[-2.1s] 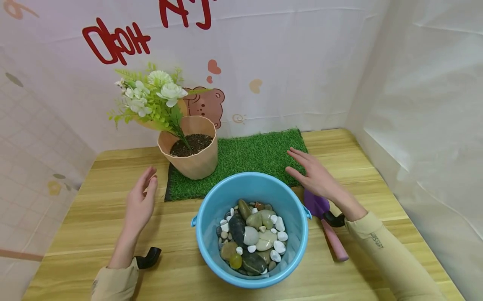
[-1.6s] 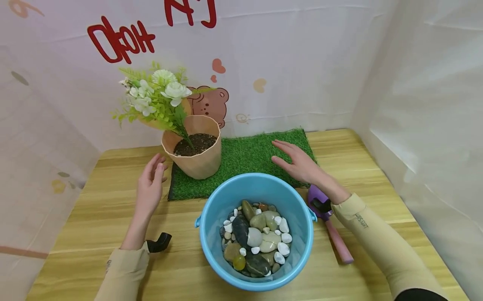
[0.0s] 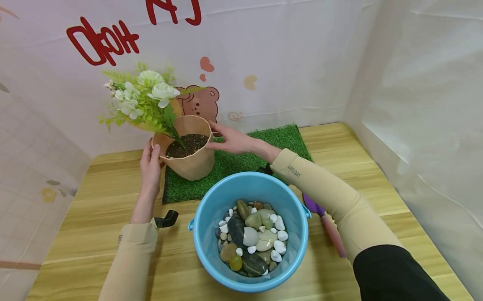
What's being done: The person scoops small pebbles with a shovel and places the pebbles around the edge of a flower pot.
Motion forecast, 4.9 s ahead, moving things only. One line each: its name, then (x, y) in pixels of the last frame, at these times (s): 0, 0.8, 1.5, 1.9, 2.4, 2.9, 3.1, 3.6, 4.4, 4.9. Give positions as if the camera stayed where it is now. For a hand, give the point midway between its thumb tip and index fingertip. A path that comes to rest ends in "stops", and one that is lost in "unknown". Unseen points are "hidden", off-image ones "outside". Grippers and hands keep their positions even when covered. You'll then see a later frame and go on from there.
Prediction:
peach flower pot with white flowers: (186, 148) (185, 148) (201, 141) (221, 142) (236, 142) (242, 144) stops
left hand: (151, 140) (154, 138) (172, 132) (193, 134) (210, 135) (215, 138) (215, 140) (214, 145) (198, 162) (200, 187)
right hand: (204, 132) (203, 134) (222, 127) (242, 129) (259, 132) (265, 135) (266, 135) (266, 138) (291, 166) (312, 194)

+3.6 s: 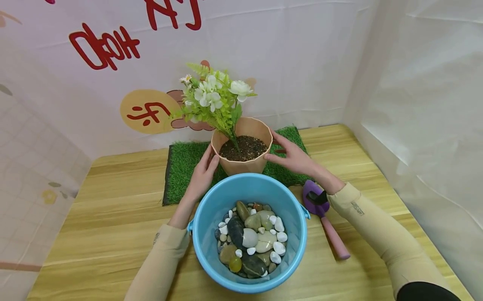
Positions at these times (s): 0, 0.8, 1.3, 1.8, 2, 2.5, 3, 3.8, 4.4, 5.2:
purple shovel with pink handle: (322, 217) (322, 217) (322, 217) (322, 217) (322, 217) (324, 216) (328, 206) (316, 177) (289, 194) (277, 198)
left hand: (215, 148) (200, 165) (202, 190) (202, 193) (205, 194) (208, 197) stops
right hand: (266, 141) (292, 169) (312, 196) (323, 213) (325, 218) (331, 225) (337, 210) (326, 182) (298, 198) (294, 191)

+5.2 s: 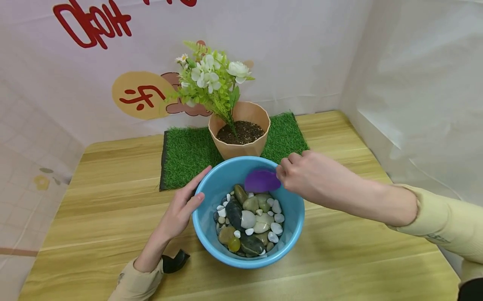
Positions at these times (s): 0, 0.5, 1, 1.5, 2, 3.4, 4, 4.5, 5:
purple shovel with pink handle: (277, 178) (277, 184) (275, 186) (273, 187) (274, 189) (261, 206) (261, 205) (262, 204) (262, 213)
rounded tan pebble: (251, 204) (251, 204) (250, 207) (248, 210) (248, 217) (245, 230) (243, 230) (247, 232) (242, 235)
smooth pale gray pebble: (248, 219) (248, 219) (248, 219) (246, 225) (242, 231) (238, 245) (239, 246) stops
right hand: (293, 172) (293, 178) (289, 184) (284, 192) (287, 193) (273, 208) (274, 206) (271, 208) (269, 217)

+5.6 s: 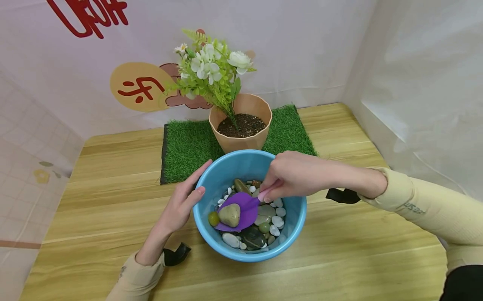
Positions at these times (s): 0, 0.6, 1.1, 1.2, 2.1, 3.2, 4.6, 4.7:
purple shovel with pink handle: (258, 200) (262, 196) (273, 186) (275, 183) (285, 137) (274, 112) (262, 110) (263, 108)
rounded tan pebble: (229, 215) (230, 211) (239, 196) (241, 193) (253, 136) (251, 109) (237, 117) (237, 118)
small round yellow pebble: (214, 218) (212, 216) (220, 200) (222, 197) (236, 132) (238, 106) (226, 123) (226, 123)
right hand: (263, 204) (266, 199) (281, 190) (284, 188) (292, 140) (279, 113) (271, 111) (272, 109)

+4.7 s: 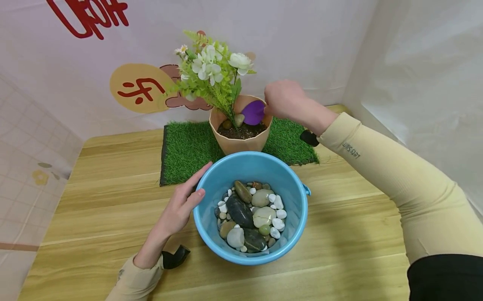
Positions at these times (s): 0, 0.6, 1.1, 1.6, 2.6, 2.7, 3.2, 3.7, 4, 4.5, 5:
purple shovel with pink handle: (264, 110) (273, 106) (280, 111) (282, 126) (273, 172) (272, 172) (267, 176) (269, 183) (271, 183) (270, 185) (255, 195)
oblong brown pebble: (242, 191) (242, 191) (242, 191) (242, 191) (242, 191) (242, 191) (242, 193) (247, 200) (245, 203) (238, 212) (232, 226)
right hand: (273, 110) (284, 106) (289, 115) (288, 128) (289, 175) (292, 173) (284, 176) (283, 183) (284, 182) (282, 189) (268, 198)

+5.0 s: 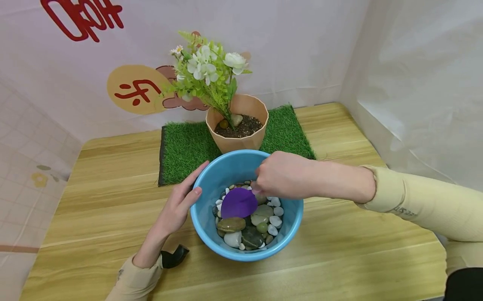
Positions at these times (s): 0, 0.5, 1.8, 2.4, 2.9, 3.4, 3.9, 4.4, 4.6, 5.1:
purple shovel with pink handle: (252, 192) (257, 196) (260, 206) (267, 206) (265, 202) (263, 198) (268, 177) (274, 145) (275, 137) (272, 120)
oblong brown pebble: (231, 224) (233, 228) (230, 228) (237, 234) (231, 228) (224, 219) (226, 191) (233, 145) (235, 135) (236, 114)
smooth pale gray pebble: (232, 238) (232, 238) (235, 242) (250, 241) (244, 236) (238, 228) (240, 201) (242, 157) (243, 146) (241, 124)
right hand: (266, 195) (268, 199) (266, 209) (273, 210) (270, 205) (268, 200) (275, 180) (281, 147) (283, 138) (278, 121)

